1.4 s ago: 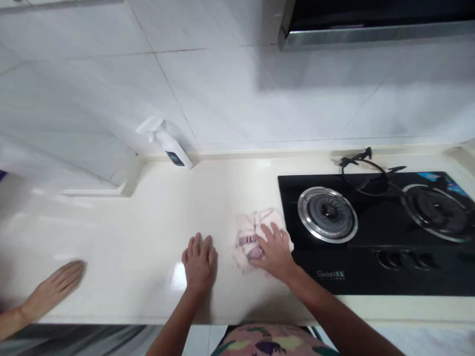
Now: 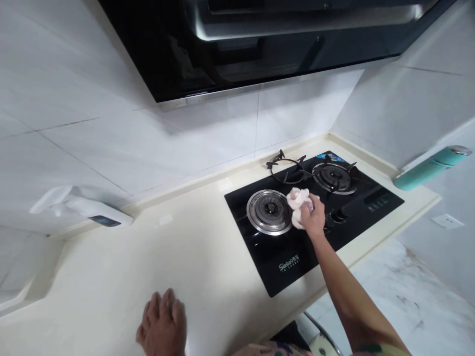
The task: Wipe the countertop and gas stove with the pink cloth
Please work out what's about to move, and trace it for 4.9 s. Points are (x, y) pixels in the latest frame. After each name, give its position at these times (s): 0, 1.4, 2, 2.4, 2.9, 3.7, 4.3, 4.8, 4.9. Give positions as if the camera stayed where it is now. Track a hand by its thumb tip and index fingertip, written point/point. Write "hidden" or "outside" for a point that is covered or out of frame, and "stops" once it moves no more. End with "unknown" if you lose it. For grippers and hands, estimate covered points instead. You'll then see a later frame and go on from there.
pink cloth: (299, 206) (353, 231) (333, 241) (353, 201) (310, 197) (346, 203) (364, 212) (318, 237) (325, 203)
left hand: (173, 302)/(169, 292) (182, 297)/(174, 285) (247, 256)/(242, 246) stops
right hand: (304, 204)/(308, 195) (358, 235)/(361, 227) (332, 252)/(326, 241) (356, 197)/(350, 191) (308, 200)/(301, 195) (347, 200)/(337, 199) (356, 210)/(356, 205) (318, 227)/(311, 217) (326, 197)/(324, 186)

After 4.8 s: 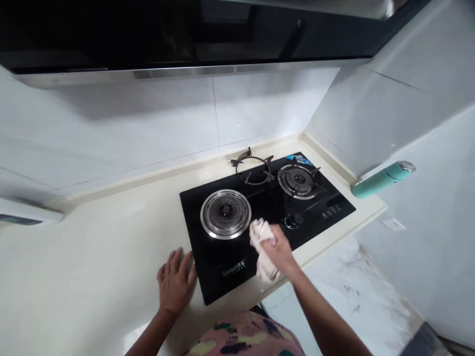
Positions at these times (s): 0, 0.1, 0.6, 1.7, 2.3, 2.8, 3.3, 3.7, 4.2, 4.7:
pink cloth: (263, 248) (276, 213) (271, 202) (227, 281) (323, 217) (353, 213) (283, 262) (193, 330) outside outside
left hand: (191, 266)/(190, 253) (191, 266)/(190, 254) (192, 267)/(191, 255) (190, 271)/(191, 254) (185, 270)/(188, 251) (185, 271)/(187, 252) (192, 271)/(192, 255) (157, 337)/(168, 319) (145, 349)/(156, 334) (145, 348)/(156, 333)
right hand: (265, 238)/(262, 226) (277, 207)/(278, 195) (265, 197)/(269, 192) (224, 297)/(225, 276) (319, 219)/(327, 213) (350, 210)/(360, 208) (280, 263)/(289, 251) (183, 353)/(184, 327) outside outside

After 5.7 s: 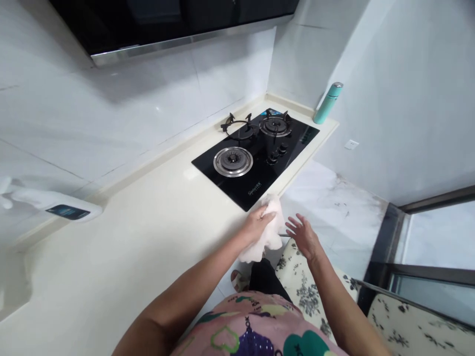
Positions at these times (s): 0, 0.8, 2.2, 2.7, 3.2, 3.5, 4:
pink cloth: (266, 228) (291, 225) (276, 242) (273, 237) (262, 255) (267, 244) (233, 221)
left hand: (275, 214)/(276, 212) (277, 205)/(280, 199) (241, 220)/(239, 215) (226, 252)/(232, 243) (210, 243)/(209, 248) (216, 223)/(232, 226) (211, 223)/(223, 223)
right hand: (300, 217)/(294, 216) (314, 220)/(306, 216) (333, 232)/(303, 232) (314, 240)/(313, 223) (320, 252)/(321, 257) (303, 223)/(295, 226) (224, 235)/(217, 223)

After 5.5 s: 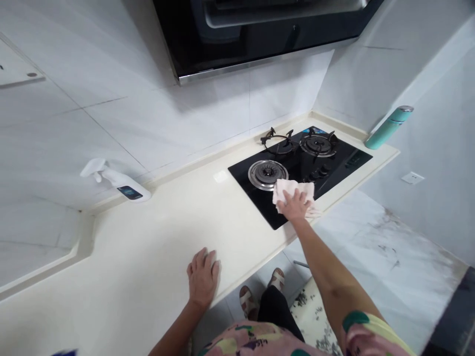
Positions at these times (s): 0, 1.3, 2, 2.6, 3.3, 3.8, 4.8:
pink cloth: (295, 198) (250, 228) (194, 328) (255, 267) (281, 208) (291, 196) (289, 168)
left hand: (214, 262)/(213, 253) (213, 265)/(214, 257) (165, 302)/(161, 288) (218, 282)/(219, 270) (222, 256)/(226, 248) (237, 222)/(237, 216) (236, 217)/(234, 211)
right hand: (280, 201)/(283, 192) (250, 235)/(247, 227) outside/(192, 344) (266, 274)/(252, 263) (291, 210)/(287, 197) (284, 199)/(283, 193) (281, 167)/(278, 165)

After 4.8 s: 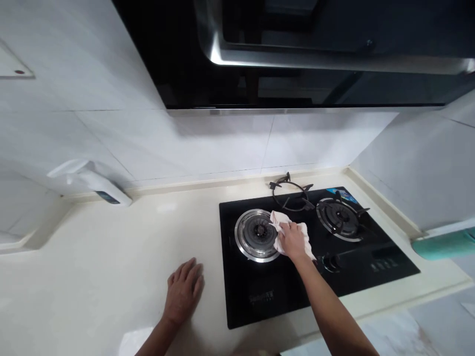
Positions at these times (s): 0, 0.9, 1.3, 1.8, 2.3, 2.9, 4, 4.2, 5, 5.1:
pink cloth: (291, 236) (275, 218) (269, 212) (234, 210) (250, 267) (239, 269) (202, 258) (202, 261) (198, 234) (196, 224)
left hand: (198, 278)/(200, 267) (198, 280)/(201, 269) (199, 280)/(201, 269) (199, 280)/(201, 269) (199, 279)/(200, 269) (200, 280)/(201, 269) (201, 283)/(192, 265) (200, 272)/(198, 258) (204, 224)/(207, 219) (202, 212)/(206, 211)
right hand: (282, 231)/(280, 226) (274, 217)/(273, 210) (267, 207)/(268, 201) (231, 213)/(233, 205) (252, 270)/(248, 261) (237, 272)/(235, 264) (218, 233)/(213, 231) (226, 235)/(221, 228) (222, 240)/(220, 230) (222, 240)/(220, 229)

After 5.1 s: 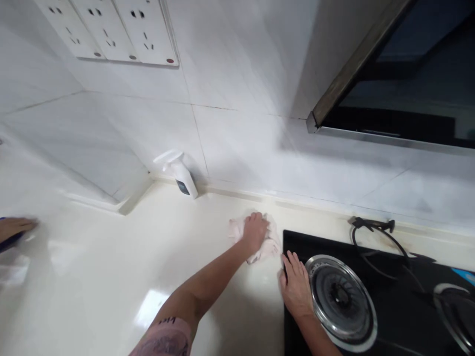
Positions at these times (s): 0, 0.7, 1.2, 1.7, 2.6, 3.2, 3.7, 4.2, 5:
pink cloth: (255, 237) (296, 225) (217, 209) (288, 221) (216, 211) (249, 297) (261, 236) (252, 313) (227, 218)
left hand: (265, 227)/(268, 226) (314, 234)/(315, 223) (237, 215)/(231, 200) (304, 227)/(306, 226) (233, 216)/(229, 202) (262, 334)/(268, 297) (279, 253)/(277, 233) (270, 352)/(277, 316) (243, 221)/(236, 207)

